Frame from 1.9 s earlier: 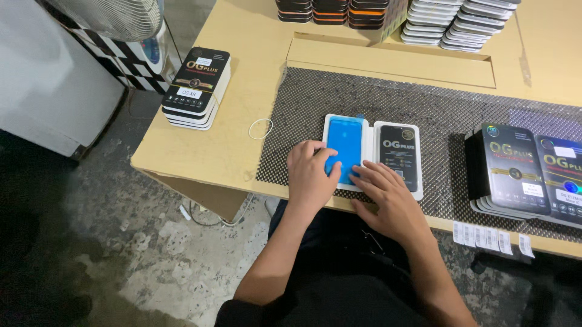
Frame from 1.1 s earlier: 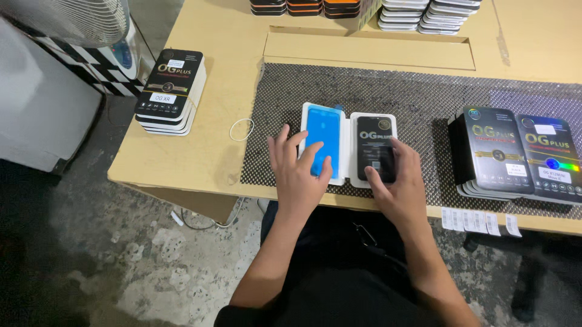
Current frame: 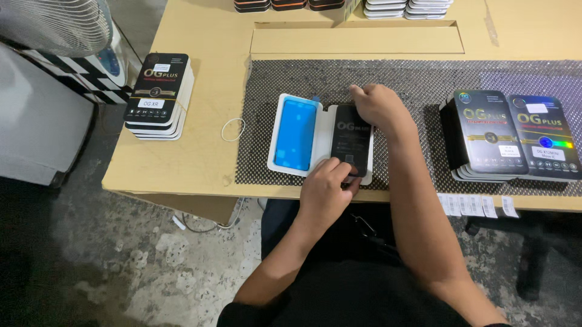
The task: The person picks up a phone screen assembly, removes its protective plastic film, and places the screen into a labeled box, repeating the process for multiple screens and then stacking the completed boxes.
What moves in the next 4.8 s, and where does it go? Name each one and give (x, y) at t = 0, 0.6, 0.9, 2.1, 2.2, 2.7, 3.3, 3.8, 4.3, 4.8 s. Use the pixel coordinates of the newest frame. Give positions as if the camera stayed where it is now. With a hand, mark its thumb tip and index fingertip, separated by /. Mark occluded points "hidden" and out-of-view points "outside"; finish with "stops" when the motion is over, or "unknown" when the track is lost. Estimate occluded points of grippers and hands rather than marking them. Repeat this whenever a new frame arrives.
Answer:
black phone screen assembly: (351, 140) (362, 118) (376, 115) (370, 132) (368, 130) (369, 131) (369, 132) (363, 126) stops
clear OG Plus printed protective film: (351, 140) (362, 118) (376, 115) (370, 132) (368, 130) (369, 131) (369, 132) (354, 206) (376, 213) (384, 192)
left hand: (359, 180)/(352, 176) (357, 173)/(346, 172) (362, 168)/(351, 146) (361, 180)/(366, 177) (362, 179)/(367, 177) (356, 177)/(363, 174) (357, 178)/(366, 170) (349, 175)/(349, 174) (348, 178)/(341, 181) (342, 176)/(349, 163)
right hand: (351, 88)/(359, 101) (375, 99)/(382, 59) (392, 90)/(403, 58) (411, 82)/(394, 89) (406, 89)/(393, 94) (432, 90)/(397, 94) (396, 103)/(399, 107) (372, 248)/(372, 248) (417, 241)/(418, 240) (442, 201)/(438, 202)

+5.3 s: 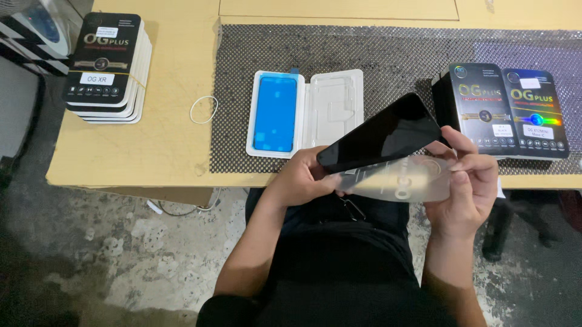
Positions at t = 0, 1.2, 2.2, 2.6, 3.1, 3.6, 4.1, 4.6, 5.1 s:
black phone screen assembly: (382, 134) (432, 149) (420, 148) (405, 139) (397, 144) (384, 121) (387, 123) (387, 124) (393, 137)
clear OG Plus printed protective film: (397, 179) (427, 243) (430, 232) (398, 223) (385, 228) (384, 193) (390, 130) (388, 127) (396, 123)
left hand: (344, 180)/(347, 170) (352, 213)/(325, 141) (352, 224)/(336, 153) (325, 181)/(317, 111) (318, 176)/(307, 104) (312, 156)/(318, 101) (323, 128)/(332, 100) (324, 115)/(336, 97) (328, 122)/(344, 108)
right hand: (458, 172)/(459, 170) (528, 258)/(495, 216) (486, 195)/(475, 196) (479, 214)/(473, 214) (469, 223)/(470, 224) (469, 196)/(459, 191) (472, 142)/(490, 151) (469, 134)/(463, 134) (485, 106)/(492, 113)

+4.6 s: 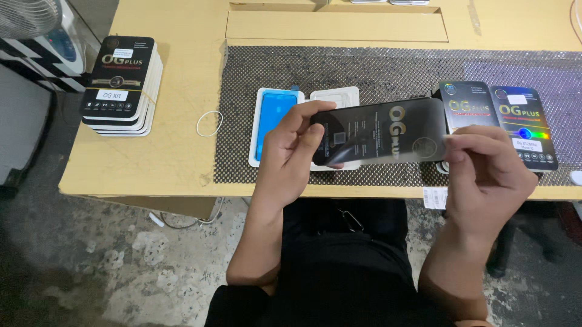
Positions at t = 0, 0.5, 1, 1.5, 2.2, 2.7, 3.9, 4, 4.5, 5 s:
black phone screen assembly: (378, 132) (384, 144) (386, 152) (387, 154) (382, 151) (377, 142) (370, 116) (370, 117) (371, 117) (372, 89)
clear OG Plus printed protective film: (380, 135) (387, 132) (390, 134) (390, 136) (385, 137) (379, 146) (384, 126) (384, 128) (371, 118) (372, 89)
left hand: (320, 124)/(332, 108) (324, 131)/(339, 118) (327, 138)/(343, 125) (324, 138)/(339, 126) (317, 136)/(333, 121) (310, 130)/(323, 112) (340, 146)/(329, 98) (340, 146)/(333, 102) (331, 146)/(322, 106) (358, 128)/(348, 105)
right hand: (455, 142)/(450, 142) (468, 117)/(475, 123) (465, 114)/(488, 114) (474, 122)/(500, 122) (470, 125)/(499, 130) (456, 157)/(483, 159) (358, 197)/(358, 141) (348, 193)/(347, 134) (437, 137)/(458, 85) (373, 133)/(377, 102)

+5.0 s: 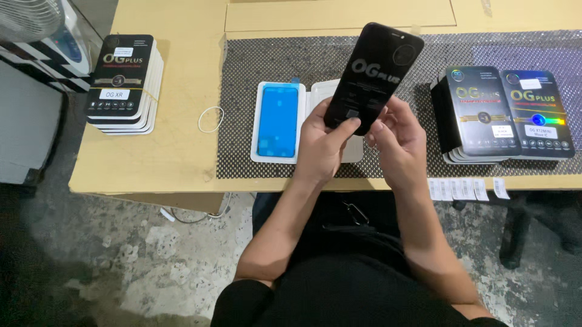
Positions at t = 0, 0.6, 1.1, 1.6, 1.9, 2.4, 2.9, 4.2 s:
black phone screen assembly: (374, 80) (343, 91) (347, 99) (381, 124) (382, 128) (382, 129) (382, 128) (340, 113)
clear OG Plus printed protective film: (374, 80) (343, 91) (347, 99) (381, 124) (382, 128) (382, 129) (382, 128) hidden
left hand: (360, 121)/(349, 97) (349, 128)/(348, 121) (348, 135)/(348, 129) (366, 161)/(363, 157) (367, 162)/(363, 162) (364, 161)/(363, 161) (363, 161)/(364, 158) (346, 150)/(331, 106)
right hand: (376, 126)/(379, 94) (354, 138)/(351, 119) (371, 131)/(352, 122) (388, 108)/(388, 85) (409, 99)/(399, 101) (445, 86)/(398, 96) (450, 84)/(390, 76) (352, 149)/(353, 127)

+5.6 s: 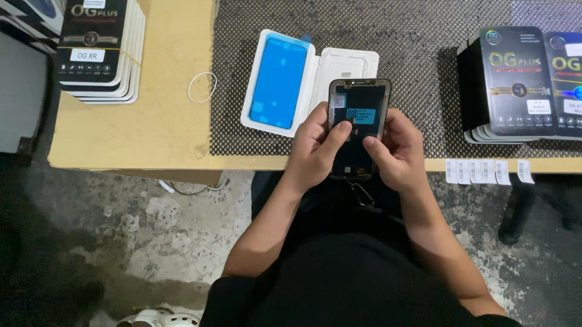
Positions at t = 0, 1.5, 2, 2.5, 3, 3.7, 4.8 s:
black phone screen assembly: (356, 129) (359, 133) (357, 133) (358, 131) (369, 126) stops
left hand: (346, 123)/(353, 114) (353, 129)/(356, 119) (351, 128)/(355, 122) (355, 135)/(359, 117) (355, 137)/(363, 109) (335, 124)/(329, 119) (339, 123)/(329, 119)
right hand: (365, 137)/(366, 124) (359, 137)/(364, 127) (360, 136)/(363, 128) (362, 133)/(366, 123) (377, 126)/(377, 115) (373, 128)/(377, 116) (370, 132)/(374, 119)

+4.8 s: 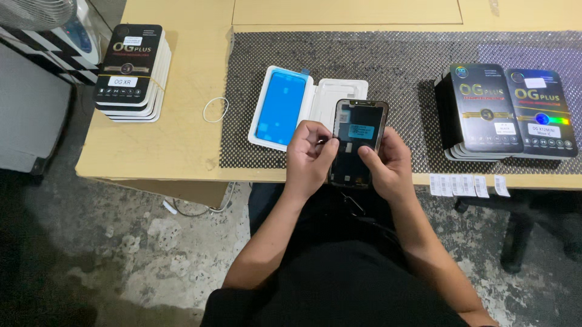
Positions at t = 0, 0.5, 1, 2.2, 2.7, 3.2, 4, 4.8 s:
black phone screen assembly: (357, 144) (357, 145) (357, 147) (398, 169) (408, 182) (402, 176) (390, 172) (387, 173)
left hand: (334, 138)/(326, 135) (334, 138)/(329, 128) (334, 142)/(328, 134) (359, 183)/(360, 146) (353, 197)/(354, 162) (341, 192)/(328, 182) (354, 180)/(338, 159) (350, 178)/(336, 161)
right hand: (362, 147)/(365, 136) (360, 147)/(362, 134) (362, 148)/(366, 136) (419, 183)/(410, 153) (427, 204)/(422, 174) (416, 190)/(415, 171) (400, 185)/(409, 188) (397, 192)/(406, 185)

